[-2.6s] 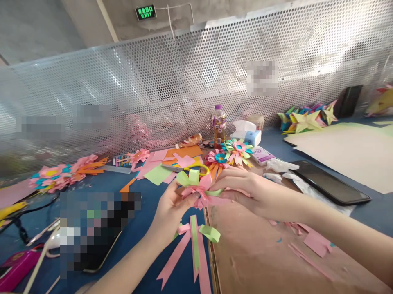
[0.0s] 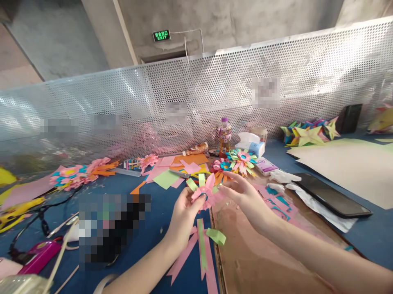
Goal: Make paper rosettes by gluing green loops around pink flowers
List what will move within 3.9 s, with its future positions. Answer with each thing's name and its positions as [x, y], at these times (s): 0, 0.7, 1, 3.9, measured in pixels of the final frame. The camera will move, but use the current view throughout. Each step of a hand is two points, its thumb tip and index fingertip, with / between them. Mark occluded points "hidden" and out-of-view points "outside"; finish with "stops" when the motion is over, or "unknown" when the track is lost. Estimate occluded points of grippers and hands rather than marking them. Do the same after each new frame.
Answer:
pink paper flower with blue center and green loops: [207, 192] [207, 193] [203, 191] [225, 245]
left hand: [205, 194]/[204, 188] [207, 194]/[201, 188] [204, 191]/[194, 186] [215, 247]/[228, 234]
right hand: [220, 184]/[222, 173] [217, 199]/[217, 182] [224, 195]/[221, 183] [242, 265]/[233, 249]

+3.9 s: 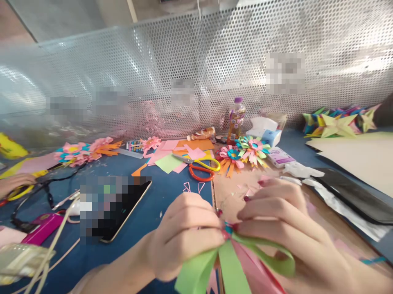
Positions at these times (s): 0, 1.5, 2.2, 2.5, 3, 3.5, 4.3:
pink paper flower with blue center and green loops: [232, 249] [224, 192] [227, 197] [226, 197] [226, 192] [222, 194] [220, 195]
light green paper loop: hidden [173, 215] [173, 215] [177, 212] [187, 206] [187, 213] [189, 210]
left hand: [220, 252]/[241, 242] [219, 193]/[224, 200] [181, 200]/[178, 194] [175, 212]/[173, 204] [183, 209]/[181, 207] [210, 193]/[211, 198] [185, 209]/[181, 211]
right hand: [250, 272]/[242, 253] [227, 191]/[226, 199] [228, 191]/[227, 199] [228, 192]/[228, 201] [230, 190]/[232, 200] [229, 193]/[226, 202] [225, 196]/[226, 206]

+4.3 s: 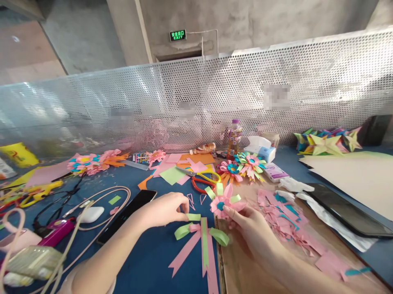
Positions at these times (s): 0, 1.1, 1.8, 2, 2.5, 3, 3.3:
light green paper loop: [193, 217] [204, 205] [205, 205] [205, 203] stops
left hand: [190, 217]/[186, 219] [202, 204]/[200, 205] [204, 205]/[201, 205] [204, 204]/[201, 204] [203, 202]/[200, 201] stops

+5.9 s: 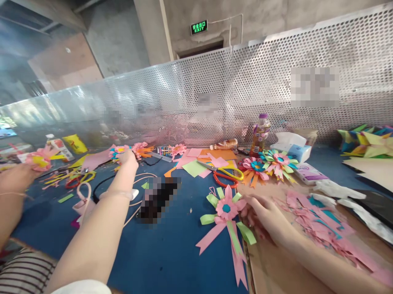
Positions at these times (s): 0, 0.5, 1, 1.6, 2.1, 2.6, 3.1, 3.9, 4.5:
light green paper loop: [208, 219] [208, 219] [208, 219] [208, 219] [207, 214] [160, 162] [165, 163] stops
yellow hot glue gun: hidden [144, 170] [146, 162] [208, 145] [213, 152] [194, 162] [193, 165] stops
right hand: [243, 195]/[245, 214] [242, 197]/[245, 215] [247, 190]/[244, 195] [194, 149]/[196, 153] [200, 157]/[203, 155] [184, 169]/[185, 173] [187, 176]/[190, 182] stops

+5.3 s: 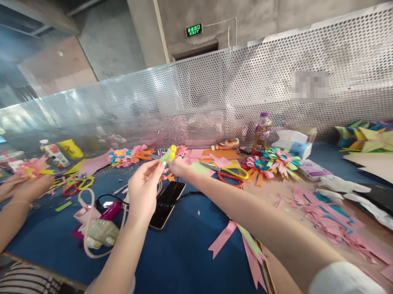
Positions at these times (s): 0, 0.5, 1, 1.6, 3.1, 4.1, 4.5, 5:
pink paper flower with blue center and green loops: [236, 201] [236, 201] [236, 201] [238, 209] [254, 207] stops
light green paper loop: [165, 157] [158, 155] [161, 157] [230, 168] [231, 190] stops
left hand: [164, 164]/[162, 160] [157, 165]/[152, 159] [161, 166]/[157, 160] [226, 173]/[224, 171] [228, 190]/[229, 183] [227, 190]/[232, 185] stops

